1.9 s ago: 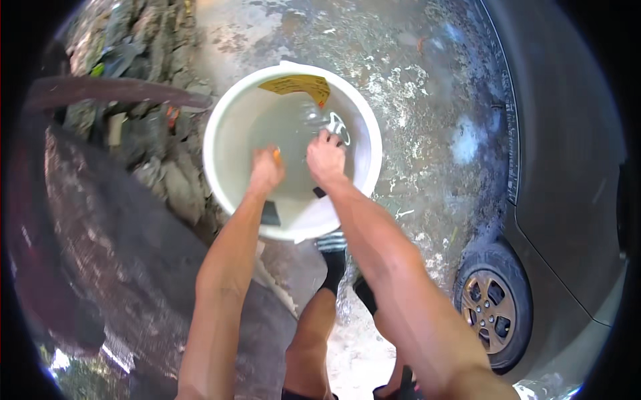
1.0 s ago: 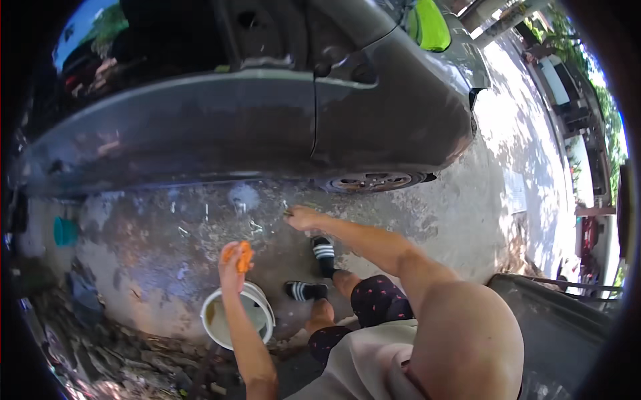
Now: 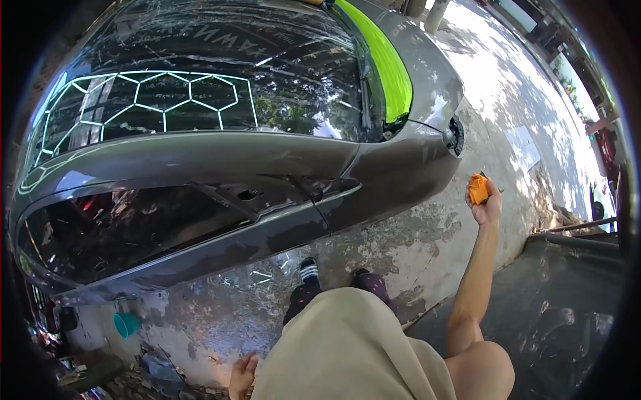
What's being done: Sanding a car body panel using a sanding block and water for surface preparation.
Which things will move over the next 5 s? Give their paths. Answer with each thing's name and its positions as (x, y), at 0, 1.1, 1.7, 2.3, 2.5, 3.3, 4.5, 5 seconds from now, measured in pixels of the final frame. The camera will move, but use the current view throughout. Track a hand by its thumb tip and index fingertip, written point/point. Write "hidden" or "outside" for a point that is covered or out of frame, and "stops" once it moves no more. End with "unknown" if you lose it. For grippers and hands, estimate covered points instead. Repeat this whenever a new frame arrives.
orange cloth: (478, 189) (470, 213) (457, 187) (412, 128) (428, 115) (432, 102) (443, 101) (442, 102)
green sandpaper sheet: (486, 180) hidden (468, 177) (442, 181) hidden hidden (414, 145) (403, 150)
left hand: (242, 352)/(243, 341) (206, 360)/(233, 358) (125, 246)/(161, 192) (429, 142)/(423, 138) (437, 130)/(435, 121) (443, 112)/(439, 99) (452, 110)/(448, 102) (452, 110)/(449, 104)
right hand: (487, 179)/(476, 176) (487, 211)/(477, 203) (471, 177)/(458, 170) (450, 178)/(446, 164) (398, 152)/(417, 142) (415, 129)/(433, 140) (415, 147)/(416, 134) (410, 148)/(410, 135)

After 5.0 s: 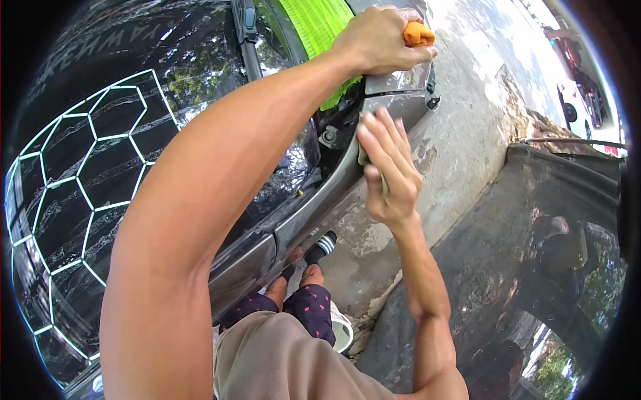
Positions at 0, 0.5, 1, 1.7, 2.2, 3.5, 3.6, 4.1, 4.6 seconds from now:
orange cloth: (418, 35) (419, 35) (410, 38) (417, 36) (409, 40) (400, 23) (387, 19) (358, 2) outside
green sandpaper sheet: (363, 148) (357, 169) (373, 154) (348, 112) (382, 100) (404, 80) (369, 86) (364, 53) (408, 45)
left hand: (440, 50)/(429, 37) (439, 47)/(427, 34) (433, 50)/(421, 36) (438, 52)/(426, 37) (433, 57)/(417, 34) (426, 38)/(410, 27) (423, 32)/(406, 26) outside outside
right hand: (376, 145)/(369, 113) (358, 171)/(350, 138) (366, 161)/(367, 129) (330, 120)/(383, 101) (384, 86)/(417, 103) (393, 72)/(419, 73) (382, 71)/(414, 73) (368, 40)/(412, 55) (376, 34)/(420, 57)

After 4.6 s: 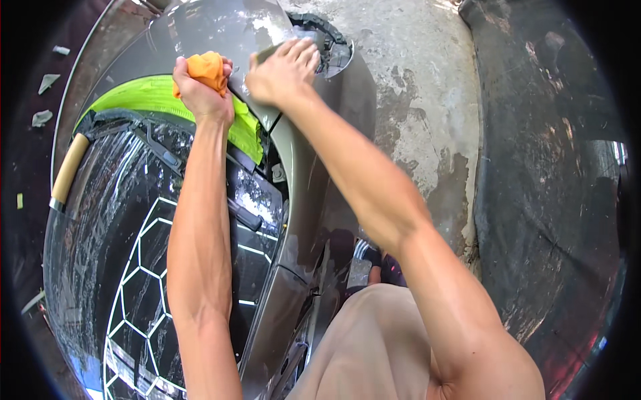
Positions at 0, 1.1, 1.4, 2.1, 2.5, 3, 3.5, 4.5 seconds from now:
orange cloth: (204, 71) (221, 65) (227, 80) (253, 141) (281, 201) (247, 291) (270, 257) (240, 186)
green sandpaper sheet: (268, 55) (332, 153) hidden hidden hidden (296, 263) (301, 243) hidden
left hand: (176, 63)/(207, 58) (223, 43)/(230, 53) (241, 33)/(250, 53) (245, 35)/(250, 54) (272, 175)/(281, 175) (271, 276)/(269, 266) (298, 242)/(294, 235) (270, 174)/(269, 172)
right hand: (241, 76)/(286, 50) (307, 160)/(301, 122) (311, 182)/(292, 153) (288, 254)/(267, 228) unknown

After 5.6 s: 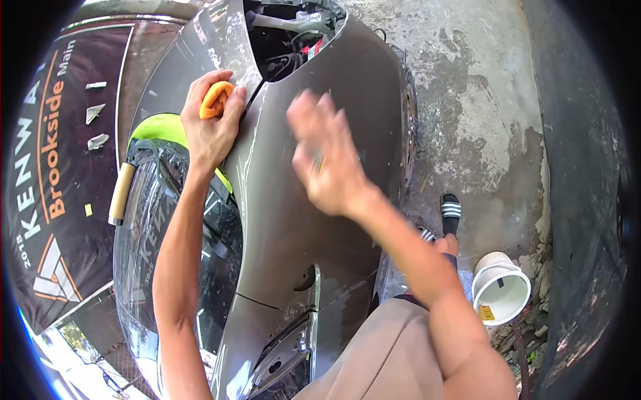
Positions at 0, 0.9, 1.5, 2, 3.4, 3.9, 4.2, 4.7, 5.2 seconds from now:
orange cloth: (215, 99) hidden hidden hidden (238, 226) (219, 90) (214, 91) (219, 101) (287, 55)
green sandpaper sheet: (317, 158) (297, 287) (309, 241) (326, 292) (273, 173) (339, 146) (364, 108) hidden hidden
left hand: (243, 88)/(233, 75) (246, 66)/(241, 67) (233, 55)/(235, 65) (235, 52)/(234, 63) (261, 229)/(252, 212) (236, 83)/(228, 77) (237, 79)/(229, 73) (229, 80)/(226, 78) (285, 78)/(275, 76)
right hand: (307, 125)/(311, 85) (274, 275)/(274, 225) (320, 270)/(319, 233) (331, 310)/(331, 283) (270, 204)/(283, 152) (322, 191)/(328, 150) (344, 143)/(356, 108) (290, 120)/(295, 75) (308, 68)/(292, 57)

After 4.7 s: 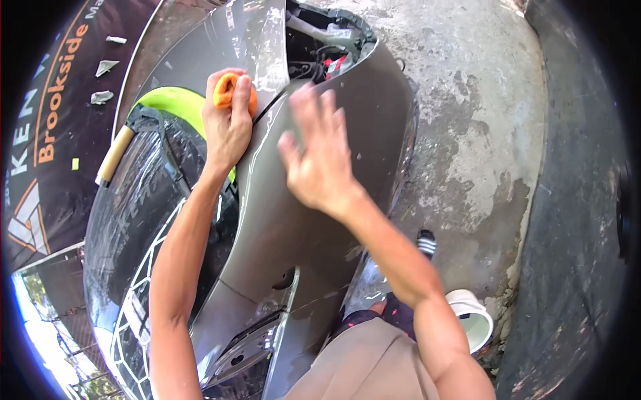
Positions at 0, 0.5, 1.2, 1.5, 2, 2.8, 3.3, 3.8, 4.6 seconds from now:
orange cloth: (232, 92) (302, 63) (459, 263) (510, 252) (538, 175) (473, 111) (468, 120) (459, 144) (447, 119)
green sandpaper sheet: hidden hidden (410, 254) (485, 270) (530, 203) (470, 133) (466, 142) (445, 170) hidden
left hand: (246, 75)/(243, 71) (296, 84)/(286, 80) (436, 271)/(441, 240) (496, 261)/(504, 244) (538, 200)/(530, 193) (472, 138)/(468, 128) (464, 139)/(461, 131) (453, 162)/(451, 150) (446, 101)/(458, 103)
right hand: (292, 125)/(307, 85) (318, 79)/(306, 65) (413, 241)/(404, 246) (484, 262)/(468, 275) (443, 127)/(410, 140) (381, 121)/(366, 137) (380, 123)/(367, 144) (404, 120)/(410, 123) (415, 56)/(414, 66)

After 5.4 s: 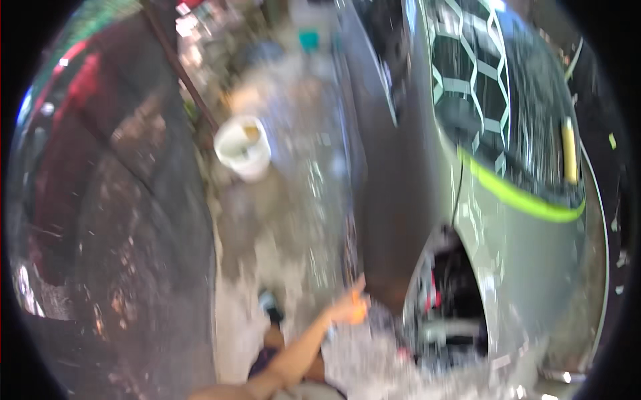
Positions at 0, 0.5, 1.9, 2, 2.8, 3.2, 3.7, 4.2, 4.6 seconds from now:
orange cloth: (358, 309) (353, 306) (314, 239) (324, 239) (342, 328) (345, 329) (383, 279) (397, 303) (398, 302)
green sandpaper sheet: hidden hidden hidden hidden (363, 343) (340, 304) (362, 243) (383, 287) (383, 277)
left hand: (361, 299)/(358, 277) (365, 294)/(357, 273) (325, 231)/(330, 228) (334, 232)/(335, 233) (355, 302)/(358, 322) (322, 302)/(332, 281) (350, 239)/(347, 246) (384, 316)/(390, 282) (366, 311)/(371, 282)
right hand: (366, 394)/(368, 393) (357, 378)/(356, 377) (360, 372)/(360, 372) (358, 372)/(359, 372) (370, 336)/(370, 328) (340, 302)/(336, 298) (384, 245)/(373, 247) (387, 272)/(378, 272) (381, 284)/(383, 287)

